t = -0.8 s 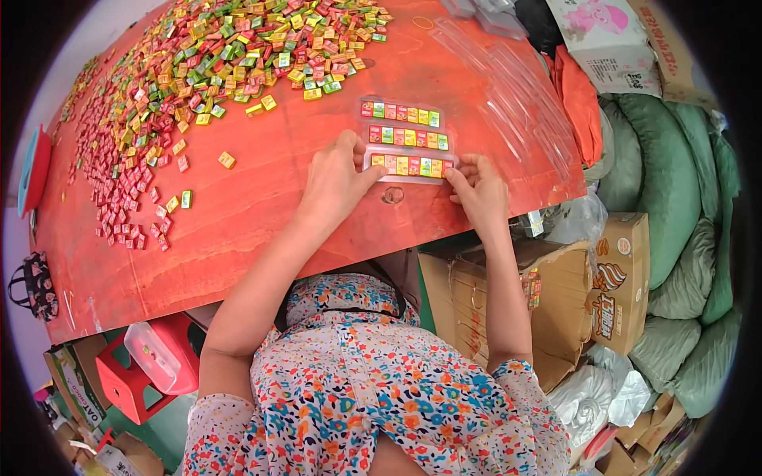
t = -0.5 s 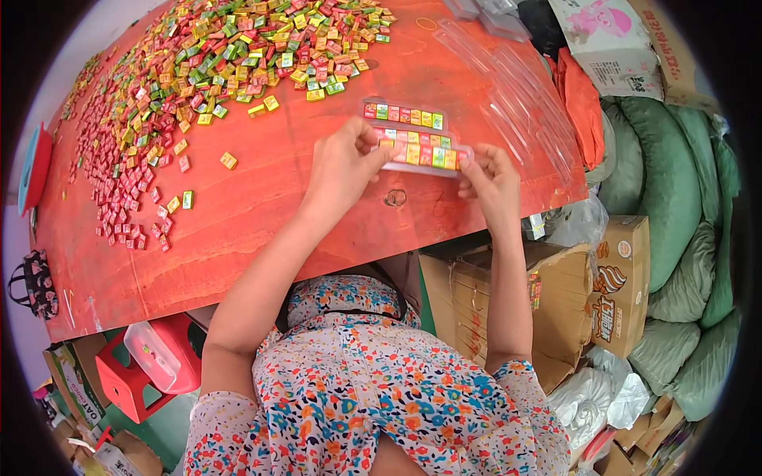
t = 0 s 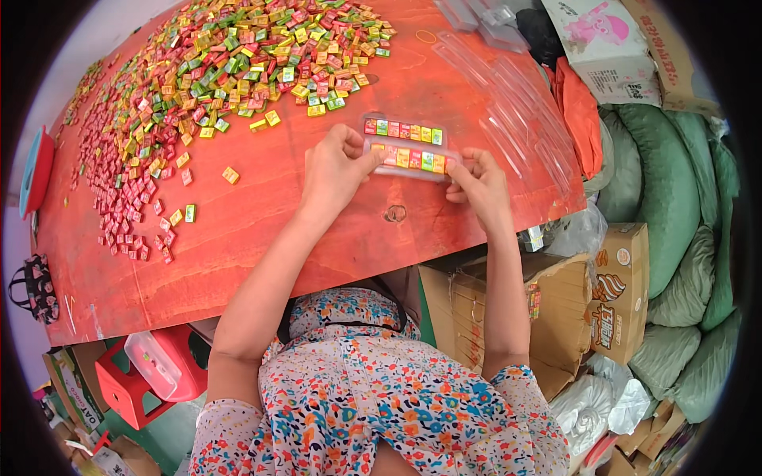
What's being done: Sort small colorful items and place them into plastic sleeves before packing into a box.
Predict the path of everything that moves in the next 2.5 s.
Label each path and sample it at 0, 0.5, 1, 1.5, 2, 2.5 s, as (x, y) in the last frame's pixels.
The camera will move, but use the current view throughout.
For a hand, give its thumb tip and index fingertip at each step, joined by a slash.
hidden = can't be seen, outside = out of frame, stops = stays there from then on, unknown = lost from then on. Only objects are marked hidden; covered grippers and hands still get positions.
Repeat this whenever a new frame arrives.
clear plastic sleeve of colorful candies: (412, 159) (388, 124) (472, 192) (526, 331) (471, 365) (459, 358)
clear plastic sleeve of colorful candies: (404, 131) (390, 138) hidden hidden hidden hidden
left hand: (382, 149)/(360, 146) (361, 110)/(347, 109) (450, 168)/(447, 163) (463, 249)/(490, 228) (457, 243)/(473, 222) (457, 238)/(471, 221)
right hand: (447, 160)/(457, 150) (422, 131)/(429, 127) (501, 208)/(498, 193) (535, 342)/(531, 334) (479, 367)/(476, 366) (463, 368)/(466, 360)

